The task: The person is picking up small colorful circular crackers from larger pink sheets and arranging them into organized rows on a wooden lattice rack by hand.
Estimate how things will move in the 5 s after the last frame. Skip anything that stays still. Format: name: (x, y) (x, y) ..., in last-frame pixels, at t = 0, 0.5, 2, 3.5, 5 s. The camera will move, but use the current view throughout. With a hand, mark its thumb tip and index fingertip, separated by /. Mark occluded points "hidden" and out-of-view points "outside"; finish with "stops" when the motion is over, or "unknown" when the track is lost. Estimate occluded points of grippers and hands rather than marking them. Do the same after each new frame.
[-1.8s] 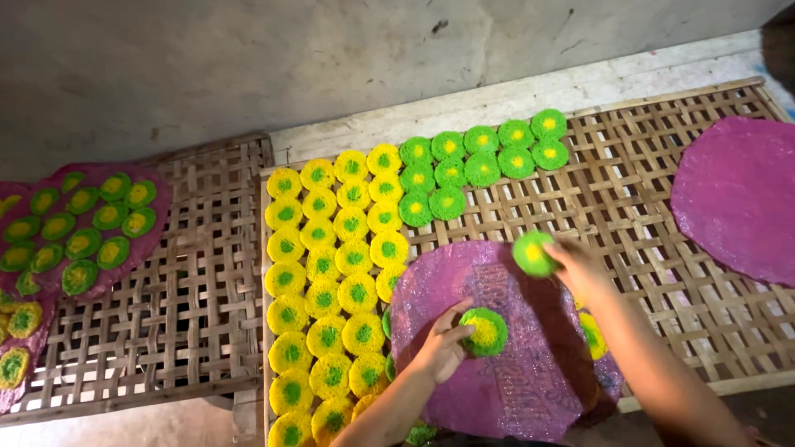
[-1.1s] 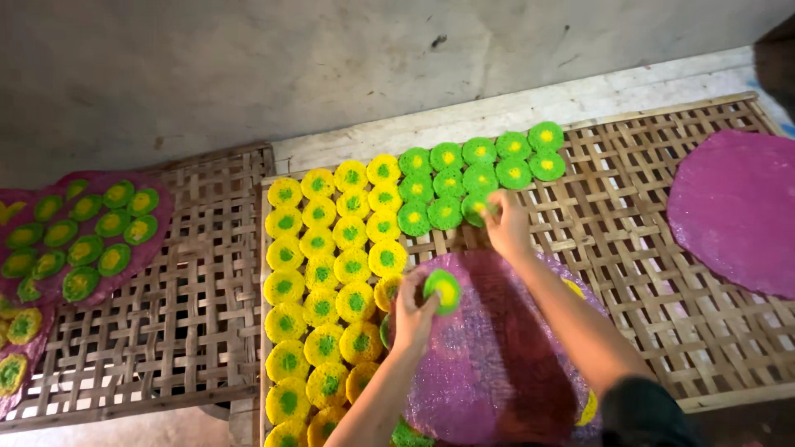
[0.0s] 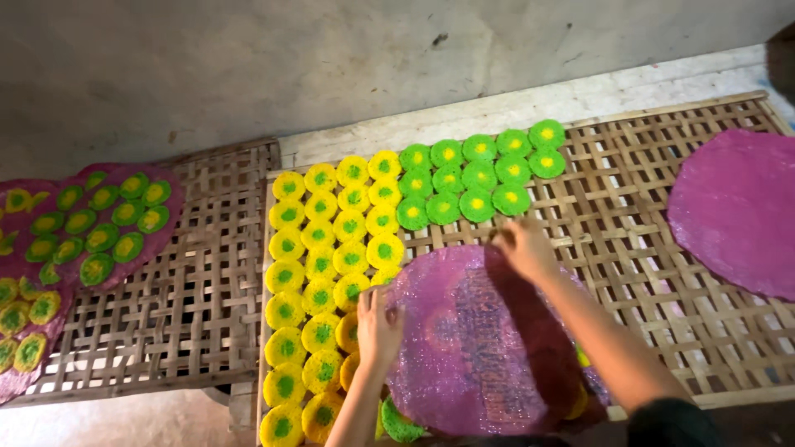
round pink plastic sheet: (478, 339) (557, 280) (734, 223) stops
yellow cracker with green center: hidden hidden (570, 198) (541, 190) (541, 190)
yellow cracker with green center: hidden (459, 335) (491, 293) (409, 244) (413, 243)
yellow cracker with green center: hidden hidden hidden (436, 336) (440, 240)
left hand: (402, 310)/(389, 291) (434, 303)/(424, 282) (492, 303)/(473, 274) (429, 338)/(426, 311) (439, 363)/(429, 337)
right hand: (496, 239)/(508, 225) (638, 232)/(646, 232) (583, 195)/(582, 190) (411, 245)/(411, 226) (444, 238)/(450, 224)

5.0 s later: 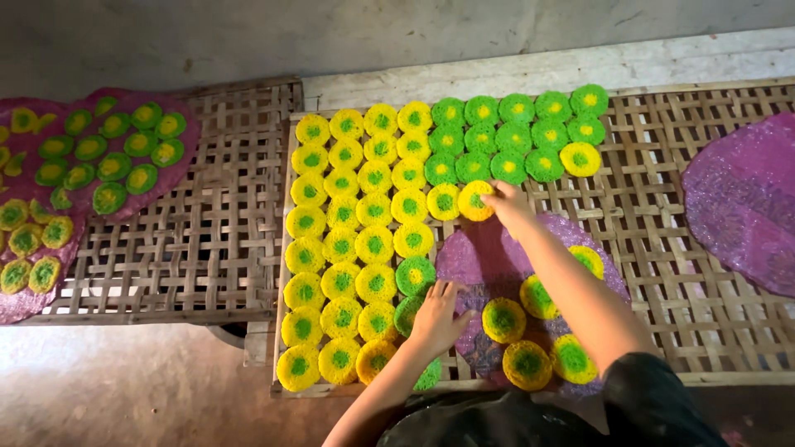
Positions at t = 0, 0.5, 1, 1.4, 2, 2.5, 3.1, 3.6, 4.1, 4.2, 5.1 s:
round pink printed plastic sheet: (532, 302) (525, 297) (542, 297) (542, 297) (542, 297) (542, 297) (542, 297) (542, 297) (563, 319) (565, 317) (537, 297)
yellow cracker with green center: (584, 263) (584, 263) (580, 261) (609, 221) (512, 196) (507, 200) stops
yellow cracker with green center: (540, 297) (540, 297) (549, 297) (550, 299) (549, 299) (587, 328) (555, 198) (542, 196) stops
yellow cracker with green center: (503, 320) (503, 320) (503, 320) (503, 320) (503, 320) (503, 320) (512, 322) (515, 321) (570, 362) (586, 355) (612, 221)
left hand: (473, 315)/(464, 290) (493, 311)/(492, 286) (554, 298)/(553, 278) (555, 298)/(563, 285) (550, 302)/(549, 284) (597, 322)/(592, 301) (512, 319)/(512, 298) (525, 330)/(521, 311) (512, 314)/(507, 285) (499, 316)/(496, 282) (456, 267)/(453, 258)
right hand: (482, 198)/(488, 184) (540, 223)/(545, 200) (595, 282)/(594, 269) (636, 207)/(628, 202) (530, 194)/(543, 173) (604, 318)/(597, 304) (559, 194)/(569, 177) (543, 306)/(551, 307) (595, 357)/(594, 345) (603, 342)/(594, 332) (630, 224)/(629, 211)

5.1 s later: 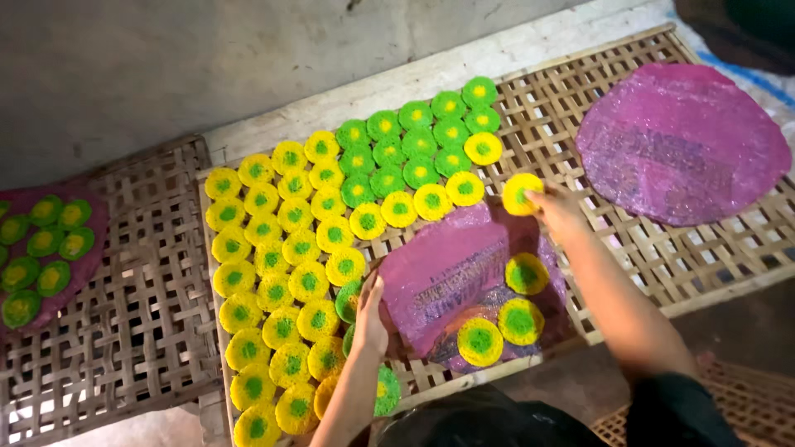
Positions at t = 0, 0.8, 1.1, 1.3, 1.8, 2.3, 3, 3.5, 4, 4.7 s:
round pink printed plastic sheet: (466, 286) (481, 285) (469, 312) (383, 313) (208, 319) (208, 319) (208, 319) (208, 319) (224, 312) (255, 308)
yellow cracker with green center: (523, 194) (485, 173) stops
yellow cracker with green center: (527, 273) (533, 271) (514, 285) (434, 280) (251, 332) (274, 308) (335, 267) (342, 254) stops
yellow cracker with green center: (520, 322) (528, 319) (507, 334) (418, 330) (225, 370) (230, 384) (214, 399) (357, 302) (343, 289) (343, 289)
yellow cracker with green center: (479, 341) (489, 341) (481, 361) (389, 360) (278, 371) (172, 382) (172, 382) (193, 356) (203, 356) (284, 344)
left hand: (381, 280)/(381, 271) (460, 345)/(465, 326) (430, 351)/(440, 331) (299, 348)/(313, 324) (189, 345)/(177, 323) (226, 380)/(228, 361) (213, 397)/(213, 383) (203, 363)/(178, 338) (200, 369)/(191, 362) (227, 384)/(211, 368)
right hand: (530, 194)/(528, 182) (530, 222)/(538, 201) (532, 268)/(537, 258) (467, 263)/(468, 249) (276, 339)/(274, 317) (282, 313)/(282, 299) (331, 273)/(340, 246) (359, 306)/(364, 284) (315, 326)/(315, 306) (272, 381)/(268, 369)

